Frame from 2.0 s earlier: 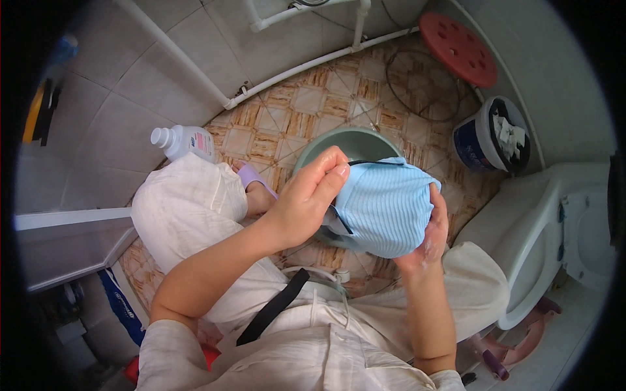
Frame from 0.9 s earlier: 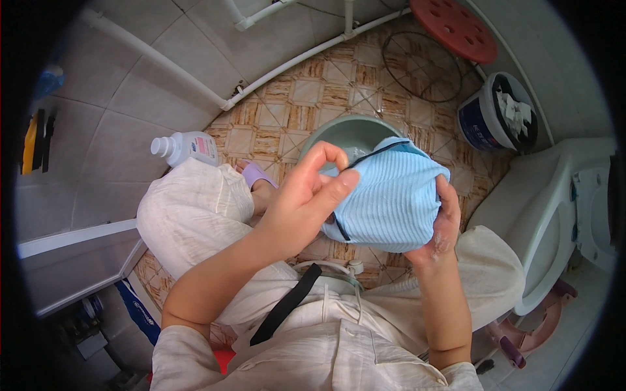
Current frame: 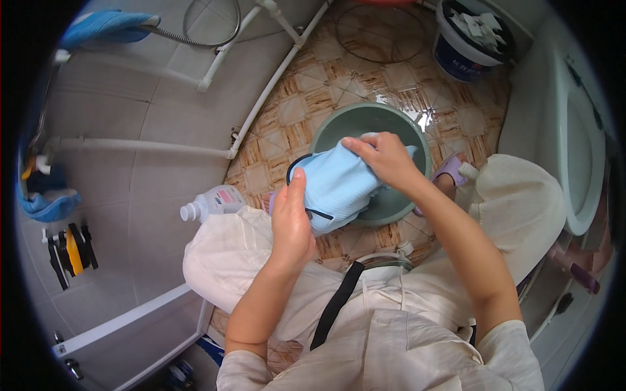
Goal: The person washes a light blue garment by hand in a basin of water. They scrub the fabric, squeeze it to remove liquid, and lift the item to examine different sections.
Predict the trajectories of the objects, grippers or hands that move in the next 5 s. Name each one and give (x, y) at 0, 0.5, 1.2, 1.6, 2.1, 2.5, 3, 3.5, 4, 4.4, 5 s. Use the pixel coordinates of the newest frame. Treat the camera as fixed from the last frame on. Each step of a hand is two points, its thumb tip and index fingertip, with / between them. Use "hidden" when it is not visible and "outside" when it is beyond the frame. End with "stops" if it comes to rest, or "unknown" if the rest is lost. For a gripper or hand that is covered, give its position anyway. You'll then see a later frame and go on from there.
light blue garment with dark trim: (337, 186) (347, 178) (356, 183) (374, 195) (356, 198) (361, 208) (360, 201) (355, 192) (366, 171) (365, 199) (361, 195)
left hand: (296, 171)/(318, 168) (305, 171)/(324, 168) (342, 183)/(355, 181) (350, 189)/(361, 188) (333, 179)/(350, 176) (349, 188)/(361, 187) (338, 182)/(332, 179) (351, 203)/(343, 195) (343, 220)/(335, 213) (323, 187)/(342, 193) (341, 187)/(350, 191)
right hand: (346, 144)/(362, 157) (308, 197)/(321, 183) (341, 181)/(352, 182) (351, 168)/(359, 170) (352, 161)/(357, 162) (355, 161)/(360, 165) (352, 181)/(359, 169) (365, 187)/(378, 164) (404, 173)/(401, 172) (389, 174)/(372, 167) (341, 192)/(355, 198)

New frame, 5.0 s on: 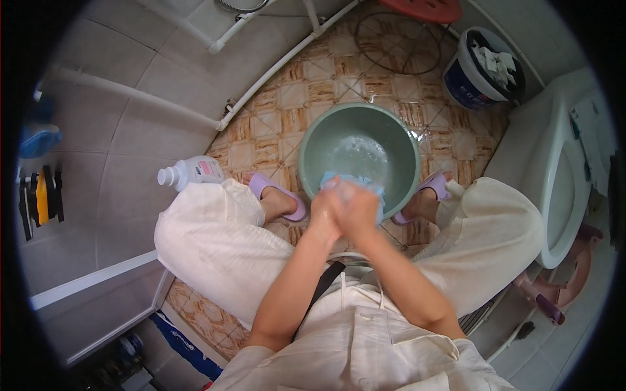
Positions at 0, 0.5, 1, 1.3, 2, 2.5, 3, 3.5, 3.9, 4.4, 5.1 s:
left hand: (332, 178)/(341, 183) (338, 177)/(347, 177) (339, 181)/(346, 181) (345, 183)/(350, 185) (338, 174)/(344, 183) (335, 178)/(346, 179) (339, 171)/(346, 175) (338, 173)/(343, 182) (336, 175)/(345, 182) (320, 164)/(336, 165) (327, 178)/(338, 176)
right hand: (333, 182)/(345, 191) (338, 172)/(351, 184) (345, 168)/(353, 181) (337, 174)/(348, 187) (326, 182)/(337, 190) (339, 173)/(347, 185) (337, 174)/(345, 185) (335, 178)/(345, 188) (333, 179)/(342, 188) (354, 195)/(357, 162) (318, 200)/(325, 185)

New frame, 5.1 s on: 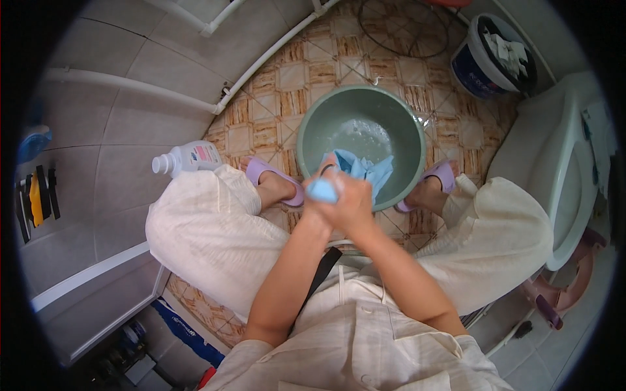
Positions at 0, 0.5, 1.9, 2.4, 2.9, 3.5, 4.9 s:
light blue garment with dark trim: (352, 176) (355, 176) (415, 140) (431, 158) (432, 170) (386, 157) (481, 100)
left hand: (329, 164)/(341, 162) (334, 174)/(346, 174) (259, 152)/(295, 159) (216, 168)/(272, 142) (203, 188)/(287, 148) (207, 176)/(289, 135) (284, 146)/(296, 149)
right hand: (320, 187)/(327, 172) (327, 169)/(343, 174) unknown

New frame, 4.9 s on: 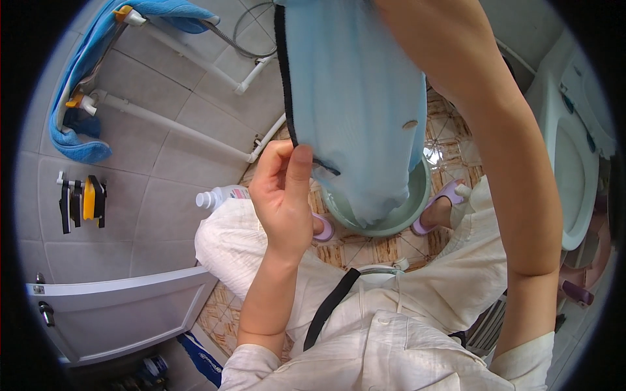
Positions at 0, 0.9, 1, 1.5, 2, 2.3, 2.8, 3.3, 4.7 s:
light blue garment with dark trim: (354, 103) (355, 112) (357, 117) (359, 139) (364, 167) (352, 192) (358, 196) (354, 208) (362, 211)
left hand: (303, 150)/(309, 156) (289, 163)/(297, 165) (290, 167)/(301, 166) (301, 174)/(317, 164) (313, 180)/(328, 167) (314, 176)/(326, 167) (329, 177)/(336, 178) (349, 193)/(356, 195) (345, 195)/(352, 198)
right hand: outside outside/(344, 9) outside/(344, 18) (349, 25)/(345, 56) (369, 95)/(363, 123) (354, 176)/(347, 183) (373, 174)/(361, 179) (334, 201)/(350, 206) (329, 214)/(344, 216)

